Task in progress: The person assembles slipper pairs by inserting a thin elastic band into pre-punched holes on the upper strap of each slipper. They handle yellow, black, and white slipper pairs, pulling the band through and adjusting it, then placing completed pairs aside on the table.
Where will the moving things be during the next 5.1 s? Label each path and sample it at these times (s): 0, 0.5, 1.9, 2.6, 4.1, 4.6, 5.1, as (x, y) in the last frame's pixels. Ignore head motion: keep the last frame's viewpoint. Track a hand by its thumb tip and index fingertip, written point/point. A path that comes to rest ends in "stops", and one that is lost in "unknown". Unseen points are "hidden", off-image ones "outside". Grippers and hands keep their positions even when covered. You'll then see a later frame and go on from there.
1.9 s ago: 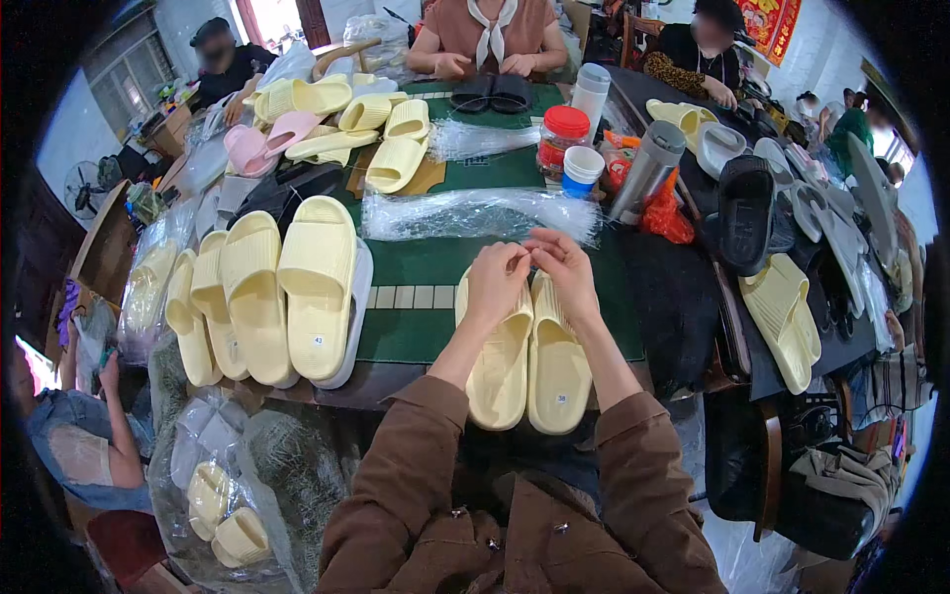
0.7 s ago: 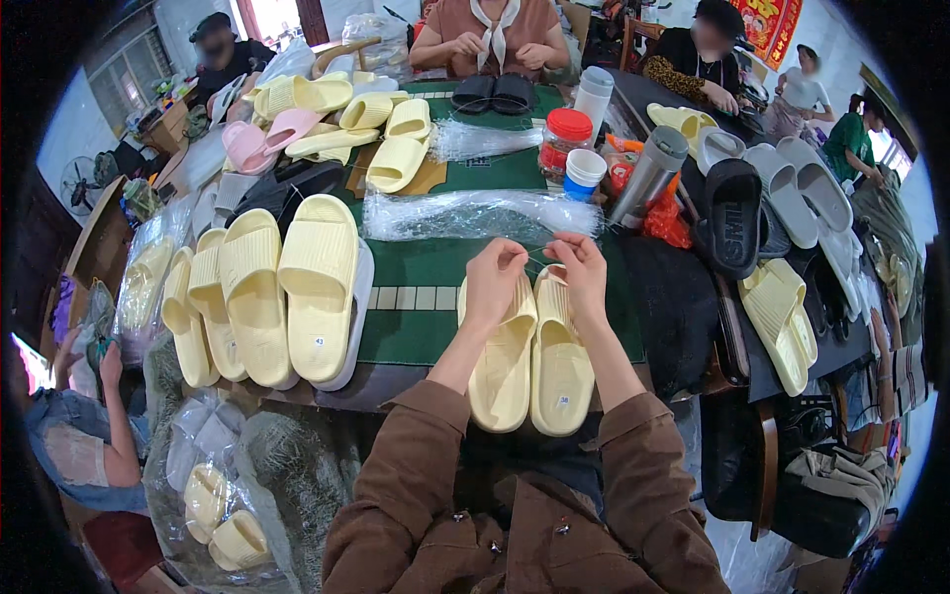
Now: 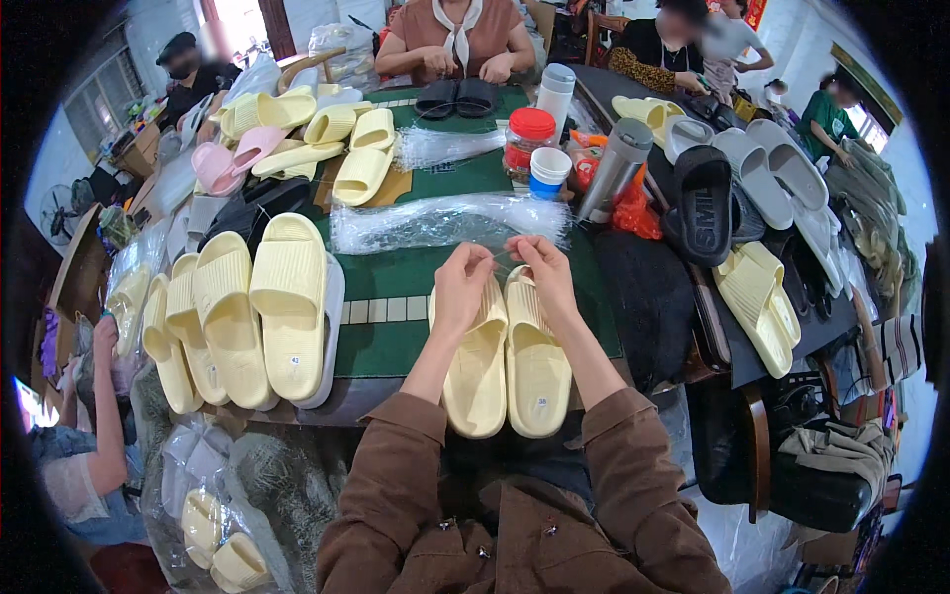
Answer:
clear plastic tie band: (502, 258) (503, 251) (586, 293) (610, 275) (679, 352) (683, 345) hidden
black slipper: (704, 203) (704, 203) (704, 203) (704, 203) (696, 201) (694, 207) (729, 181)
black slipper: hidden hidden hidden hidden (715, 200) (712, 209) (739, 185)
right hand: (521, 243)/(509, 243) (530, 234)/(518, 237) (700, 288)/(687, 287) (759, 247)/(763, 242) (725, 200)/(753, 212) (739, 235)/(744, 232) (742, 209)/(734, 206)

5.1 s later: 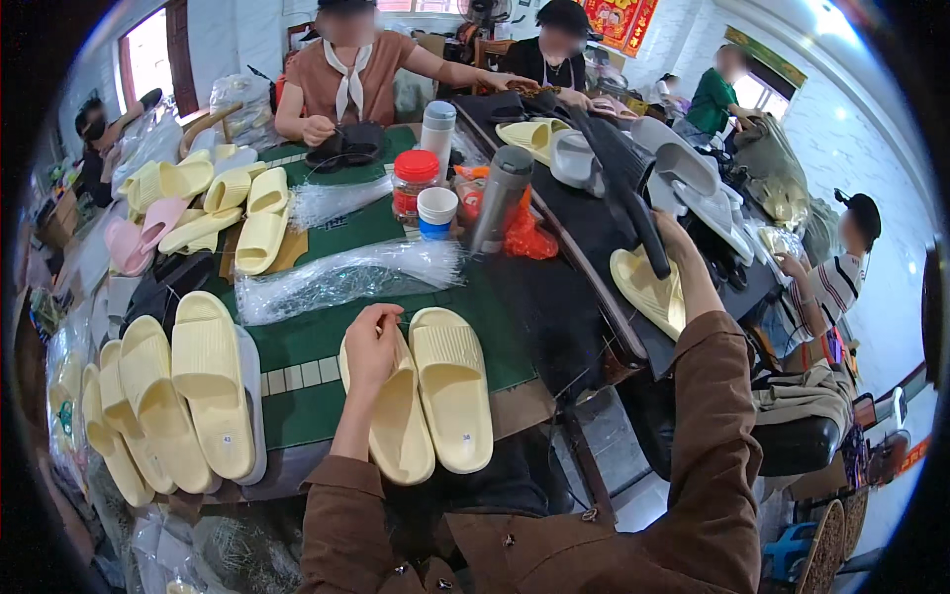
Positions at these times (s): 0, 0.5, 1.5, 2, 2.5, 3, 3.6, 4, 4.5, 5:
clear plastic tie band: hidden hidden hidden hidden hidden hidden (635, 384) (421, 382) (507, 338) (421, 387)
black slipper: (623, 186) (706, 217) (668, 274) (634, 271) stops
black slipper: (635, 186) (725, 248) (666, 228) (667, 224) (675, 223) (674, 227) (681, 255) stops
left hand: (390, 315)/(397, 310) (394, 313)/(401, 309) (391, 315)/(397, 309) (401, 312)/(406, 307) (403, 313)/(407, 307) (400, 314)/(403, 308) (398, 312)/(402, 304) (396, 396)/(424, 372) (395, 419)/(405, 413) (398, 403)/(405, 390)
right hand: (641, 208)/(632, 207) (726, 212)/(725, 190) (685, 268)/(702, 266) (659, 248)/(668, 243) (662, 240)/(675, 231) (680, 239)/(692, 246) (666, 317)/(648, 358) (441, 366)/(421, 407) (569, 286)/(553, 294) (443, 379)/(438, 371)

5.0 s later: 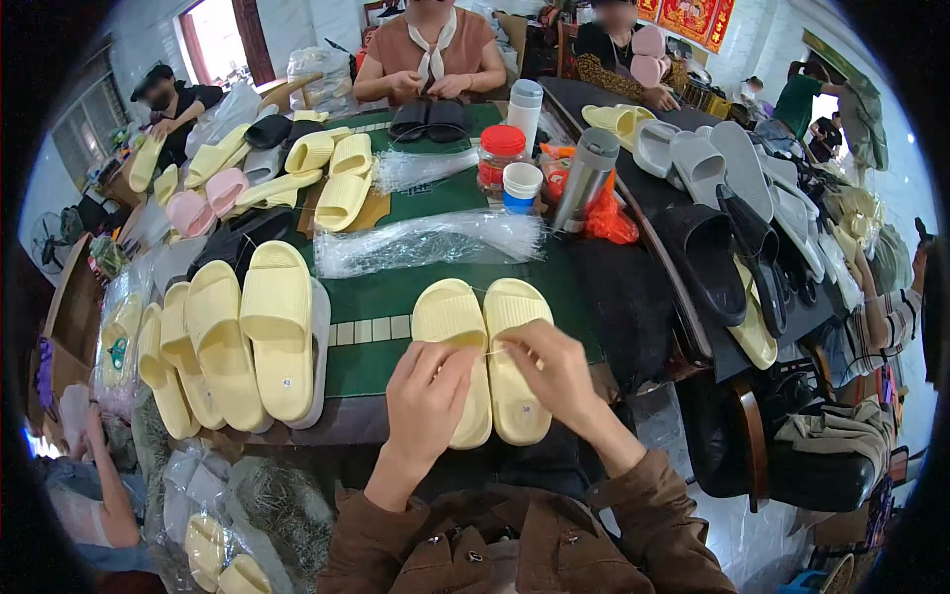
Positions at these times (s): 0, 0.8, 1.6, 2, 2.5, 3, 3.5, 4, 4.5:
clear plastic tie band: (487, 352) (476, 295) (469, 276) (466, 275) (469, 272) (466, 271) (463, 274) stops
left hand: (463, 365)/(471, 353) (462, 303)/(472, 301) (466, 308)/(472, 296) (459, 297)/(464, 280) (461, 281)/(460, 266) (461, 277)/(460, 266) (455, 277)/(456, 274) (457, 279)/(455, 277) (456, 281)/(456, 283)
right hand: (509, 347)/(506, 339) (487, 287)/(489, 290) (480, 268)/(466, 261) (473, 263)/(468, 267) (477, 268)/(479, 263) (475, 274)/(474, 268) (474, 279)/(475, 276) stops

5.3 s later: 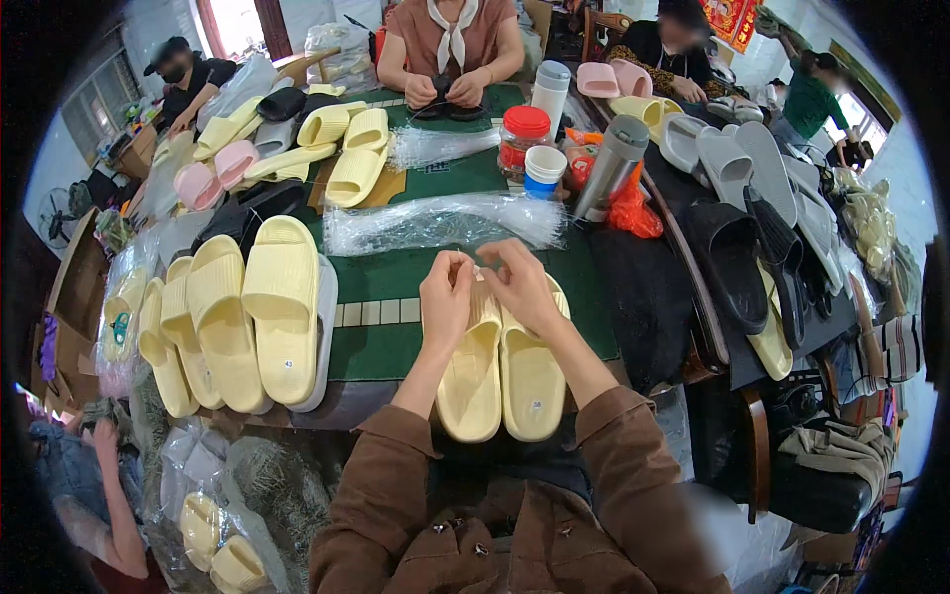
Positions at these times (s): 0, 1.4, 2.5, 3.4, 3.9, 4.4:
teal-handled scissors: hidden (102, 361) (157, 401) (825, 415) hidden hidden
left hand: (468, 261)/(468, 263) (485, 268)/(483, 268) (490, 264)/(493, 264) (431, 258)/(437, 257) (430, 263)/(428, 263) (448, 251)/(436, 251)
right hand: (487, 271)/(486, 257) (496, 267)/(482, 241) (171, 359)/(177, 355) (802, 441)/(796, 429) (769, 383)/(767, 382) (753, 386)/(753, 383)

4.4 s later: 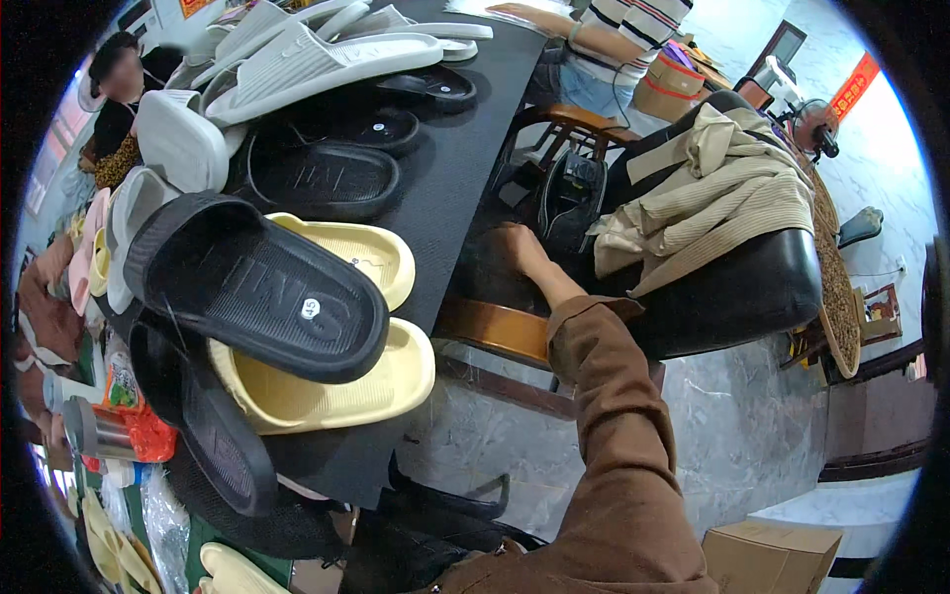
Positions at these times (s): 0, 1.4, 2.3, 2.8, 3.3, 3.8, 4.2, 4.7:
clear plastic tie band: hidden hidden outside outside outside outside (277, 593) (271, 593)
yellow slipper with size sticker: (237, 573) (237, 573) (237, 573) (237, 573) (237, 573) (273, 590) (278, 570) (279, 561)
left hand: (191, 590)/(192, 581) (198, 587)/(189, 571) outside outside outside outside outside/(247, 592) (277, 585)/(262, 583)
right hand: (495, 242)/(494, 237) (546, 524)/(510, 509) outside outside outside (280, 593)/(274, 588) (272, 583)/(258, 571) (262, 575)/(261, 563)

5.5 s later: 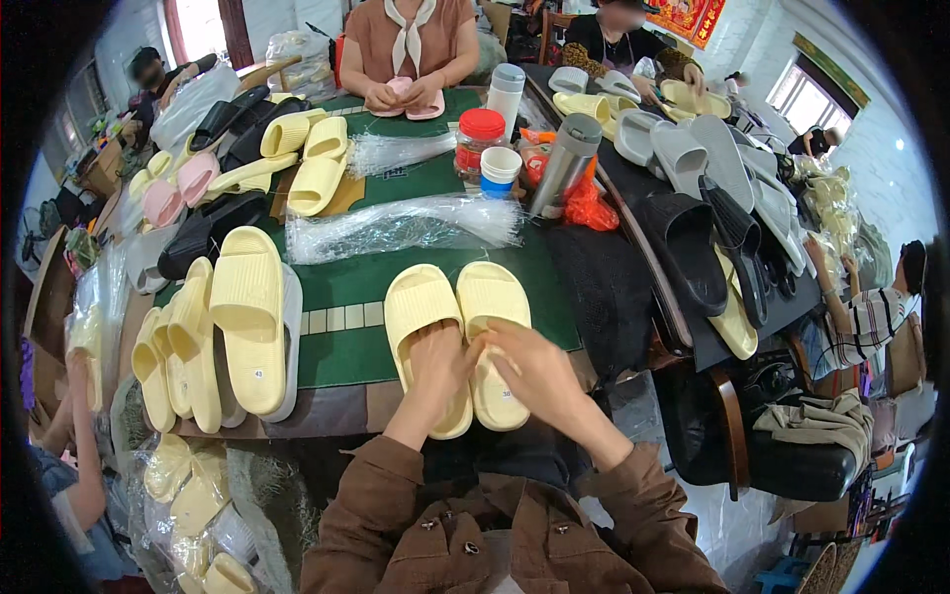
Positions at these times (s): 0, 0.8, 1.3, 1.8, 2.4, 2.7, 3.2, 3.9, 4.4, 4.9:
clear plastic tie band: (484, 336) (458, 268) (453, 265) (453, 249) (461, 253) (457, 266) (449, 292) (434, 341) (419, 460) (417, 463)
left hand: (484, 343)/(454, 334) (474, 348)/(446, 322) (444, 277)/(438, 270) (430, 253)/(435, 248) (426, 262)/(419, 231) (401, 243)/(391, 222) (323, 254)/(344, 227) (351, 250)/(377, 225) stops
right hand: (496, 350)/(490, 330) (463, 243)/(460, 248) (476, 239)/(471, 232) (491, 231)/(479, 228) (522, 228)/(513, 226) (509, 232)/(502, 229) (488, 238)/(477, 240) (469, 312)/(459, 313) (416, 478)/(408, 462) (412, 488)/(407, 474)

